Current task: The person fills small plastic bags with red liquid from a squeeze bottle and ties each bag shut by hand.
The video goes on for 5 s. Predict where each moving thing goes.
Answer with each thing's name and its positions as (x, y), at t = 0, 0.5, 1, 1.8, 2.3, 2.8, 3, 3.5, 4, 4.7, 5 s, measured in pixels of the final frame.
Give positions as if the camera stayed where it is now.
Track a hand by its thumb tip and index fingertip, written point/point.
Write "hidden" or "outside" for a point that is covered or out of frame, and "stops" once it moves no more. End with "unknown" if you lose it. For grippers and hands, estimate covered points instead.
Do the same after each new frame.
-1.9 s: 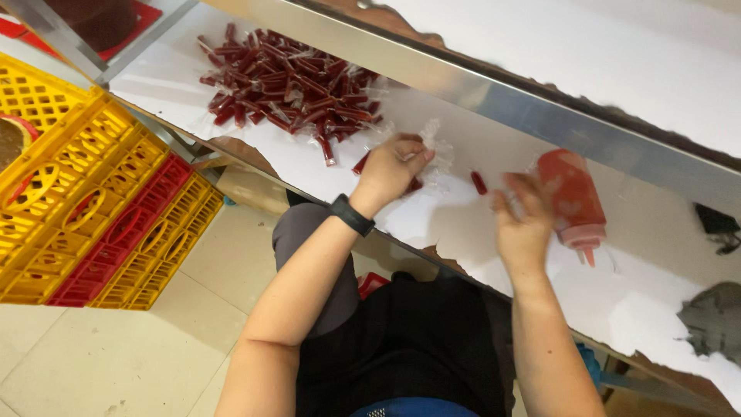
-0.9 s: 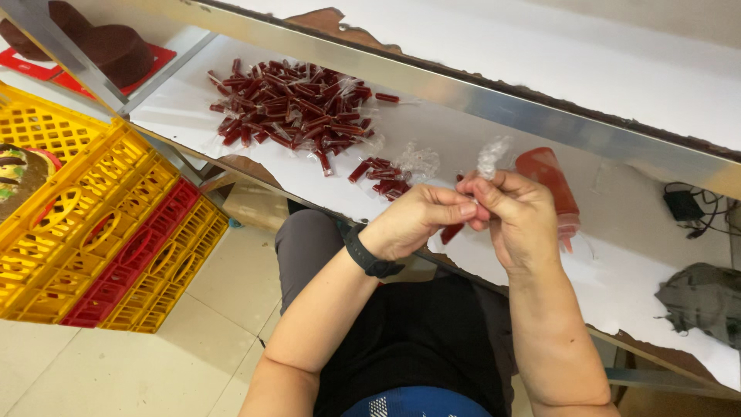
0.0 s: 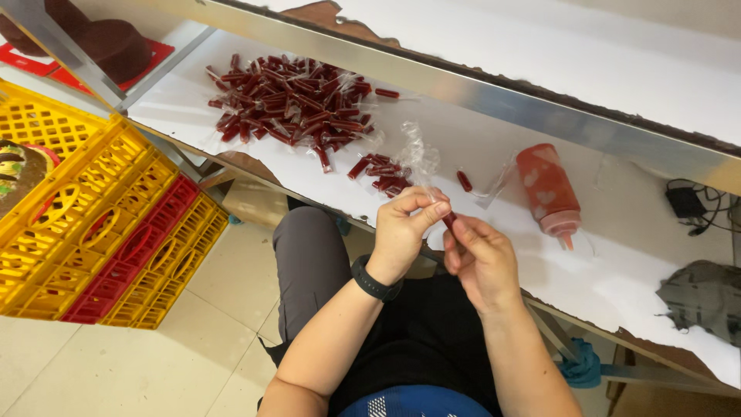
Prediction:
small plastic bag of red liquid: (449, 221) (445, 232) (437, 257) (422, 245) (426, 255) (442, 263) (425, 262) (415, 260) (440, 298) (472, 226) (439, 245)
left hand: (445, 209)/(445, 209) (438, 212)/(443, 213) (450, 238)/(454, 229) (424, 225)/(433, 230) (429, 232)/(441, 234) (442, 247)/(443, 247) (437, 238)/(437, 238) (444, 257)/(429, 262) (459, 297)/(444, 290) (452, 216)/(459, 205) (453, 221)/(457, 217)
right hand: (464, 217)/(442, 221) (445, 248)/(443, 242) (442, 261)/(430, 254) (498, 231)/(506, 218) (437, 247)/(441, 244) (451, 249)/(449, 243) (437, 270)/(439, 269) (497, 277)/(480, 285) (555, 243)/(540, 254) (470, 245)/(455, 245) (484, 227)/(482, 219)

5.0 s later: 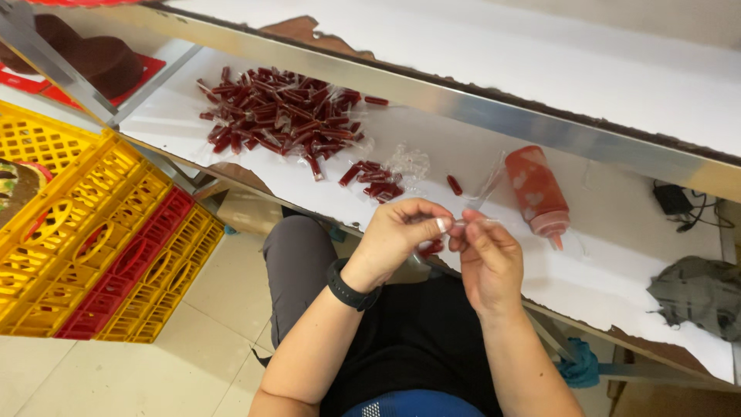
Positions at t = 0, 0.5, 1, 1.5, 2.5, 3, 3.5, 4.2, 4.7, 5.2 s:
small plastic bag of red liquid: (431, 248) (433, 265) (437, 245) (438, 252) (448, 255) (464, 193) (460, 193) (458, 191) (445, 192) (445, 192)
small plastic bag of red liquid: (454, 184) (454, 184) (454, 184) (454, 184) (454, 184) (458, 183) (461, 182) (454, 182) (435, 182) (435, 182)
left hand: (444, 224)/(448, 221) (448, 230)/(451, 221) (442, 232)/(447, 223) (436, 230)/(447, 230) (453, 258)/(458, 255) (457, 201)/(463, 198) (461, 203)/(455, 182) (460, 206)/(450, 186) (399, 174)/(397, 166) (464, 200)/(469, 198)
right hand: (475, 230)/(472, 222) (445, 241)/(459, 236) (454, 251)/(453, 241) (455, 240)/(455, 236) (535, 227)/(537, 224) (528, 216)/(543, 209) (490, 269)/(493, 263) (477, 280)/(483, 282) (483, 294)/(495, 300) (462, 178)/(465, 174)

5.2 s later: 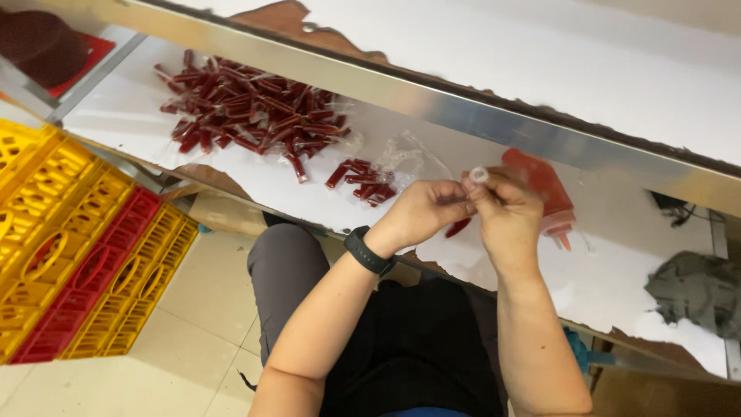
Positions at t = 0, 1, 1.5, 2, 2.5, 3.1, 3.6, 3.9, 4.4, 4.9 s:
small plastic bag of red liquid: (459, 226) (482, 245) (475, 231) (460, 231) (463, 235) (453, 273) (463, 322) (449, 316) (427, 306) (407, 297)
left hand: (470, 207)/(473, 203) (476, 222)/(489, 227) (461, 211)/(462, 205) (458, 211)/(457, 209) (462, 219)/(461, 217) (449, 261)/(443, 261) (454, 309)/(458, 307) (420, 290)/(422, 291) (433, 306)/(436, 305) (406, 272)/(419, 277)
right hand: (468, 184)/(471, 178) (538, 164)/(517, 160) (464, 232)/(469, 214) (480, 235)/(479, 216) (479, 233)/(467, 225) (459, 271)/(455, 237) (446, 272)/(431, 265) (485, 273)/(486, 269) (521, 261)/(516, 260) (407, 289)/(413, 276)

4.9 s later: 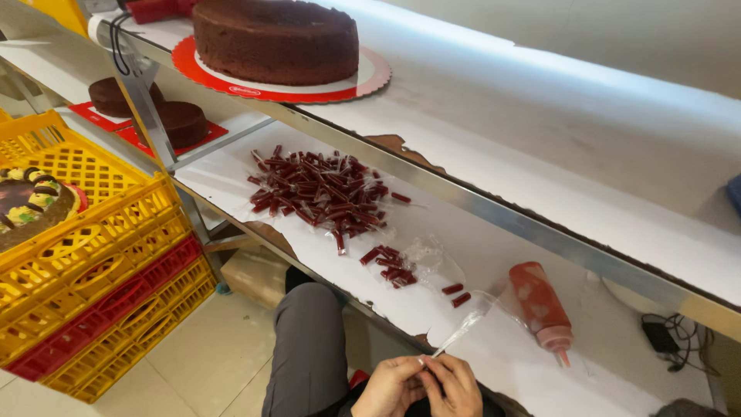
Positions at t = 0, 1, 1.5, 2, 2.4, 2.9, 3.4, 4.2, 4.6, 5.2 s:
small plastic bag of red liquid: (419, 382) (427, 383) (431, 383) (412, 369) (430, 349) (451, 325) (461, 355) (462, 336) stops
left hand: (422, 356)/(432, 365) (433, 361)/(431, 362) (428, 353)/(434, 356) (442, 367)/(429, 370) (464, 394)/(462, 390) (461, 329)/(460, 327) (473, 326)/(479, 321) (468, 326)/(469, 310) (469, 323)/(457, 314) (470, 328)/(480, 326)
right hand: (420, 374)/(429, 360) (453, 364)/(453, 362) (443, 371)/(443, 369) unknown

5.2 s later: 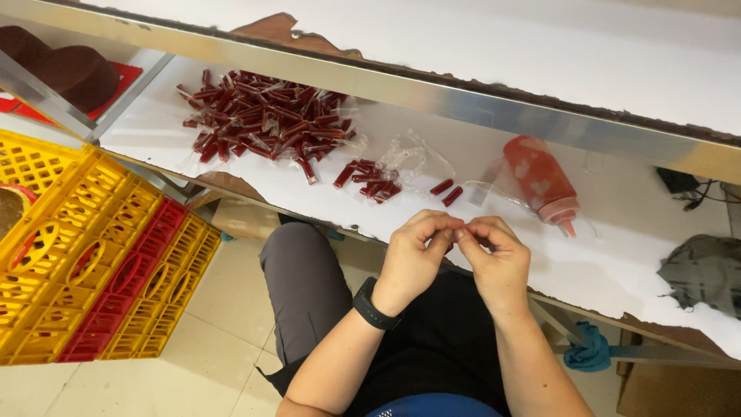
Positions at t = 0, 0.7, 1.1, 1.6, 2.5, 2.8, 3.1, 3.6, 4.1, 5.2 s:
small plastic bag of red liquid: (440, 244) (440, 258) (431, 246) (435, 267) (469, 283) (459, 223) (464, 209) stops
small plastic bag of red liquid: hidden hidden hidden hidden hidden hidden hidden hidden (449, 219) (476, 240)
left hand: (448, 230)/(459, 224) (441, 234)/(451, 230) (442, 235)/(452, 226) (449, 242)/(454, 238) (480, 284)/(479, 282) (441, 200)/(443, 188) (389, 175)/(397, 169) (395, 172)/(394, 163) (453, 178)/(456, 174) (480, 215)/(494, 226)
right hand: (460, 232)/(461, 229) (468, 241)/(465, 240) (454, 240)/(456, 237) (493, 235)/(483, 239) (559, 226)/(555, 226) (504, 157)/(498, 163) (485, 162)/(500, 141) (458, 194)/(458, 182) (458, 170)/(464, 160) (525, 134)/(519, 132)

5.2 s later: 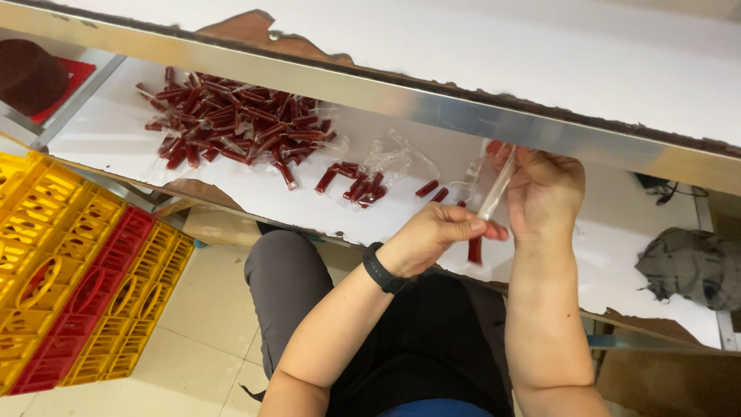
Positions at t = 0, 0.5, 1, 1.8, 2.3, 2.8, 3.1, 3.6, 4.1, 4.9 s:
small plastic bag of red liquid: (475, 247) (456, 200) (458, 205) (460, 220) (437, 234) (466, 288) (459, 254) (461, 249) (470, 237) (461, 235)
left hand: (479, 222)/(492, 232) (449, 183)/(452, 180) (452, 191)/(448, 189) (459, 210)/(460, 206) (445, 234)/(448, 228) (493, 268)/(494, 270) (472, 251)/(478, 252) (462, 222)/(477, 222) (476, 232)/(479, 232) (471, 216)/(479, 223)
right hand: (526, 140)/(520, 137) (458, 205)/(455, 197) (468, 210)/(463, 200) (469, 219)/(462, 219) (466, 250)/(462, 242) (538, 253)/(537, 247) (573, 251)/(577, 243) (471, 234)/(485, 222) (480, 235)/(486, 233) (486, 255)/(489, 255)

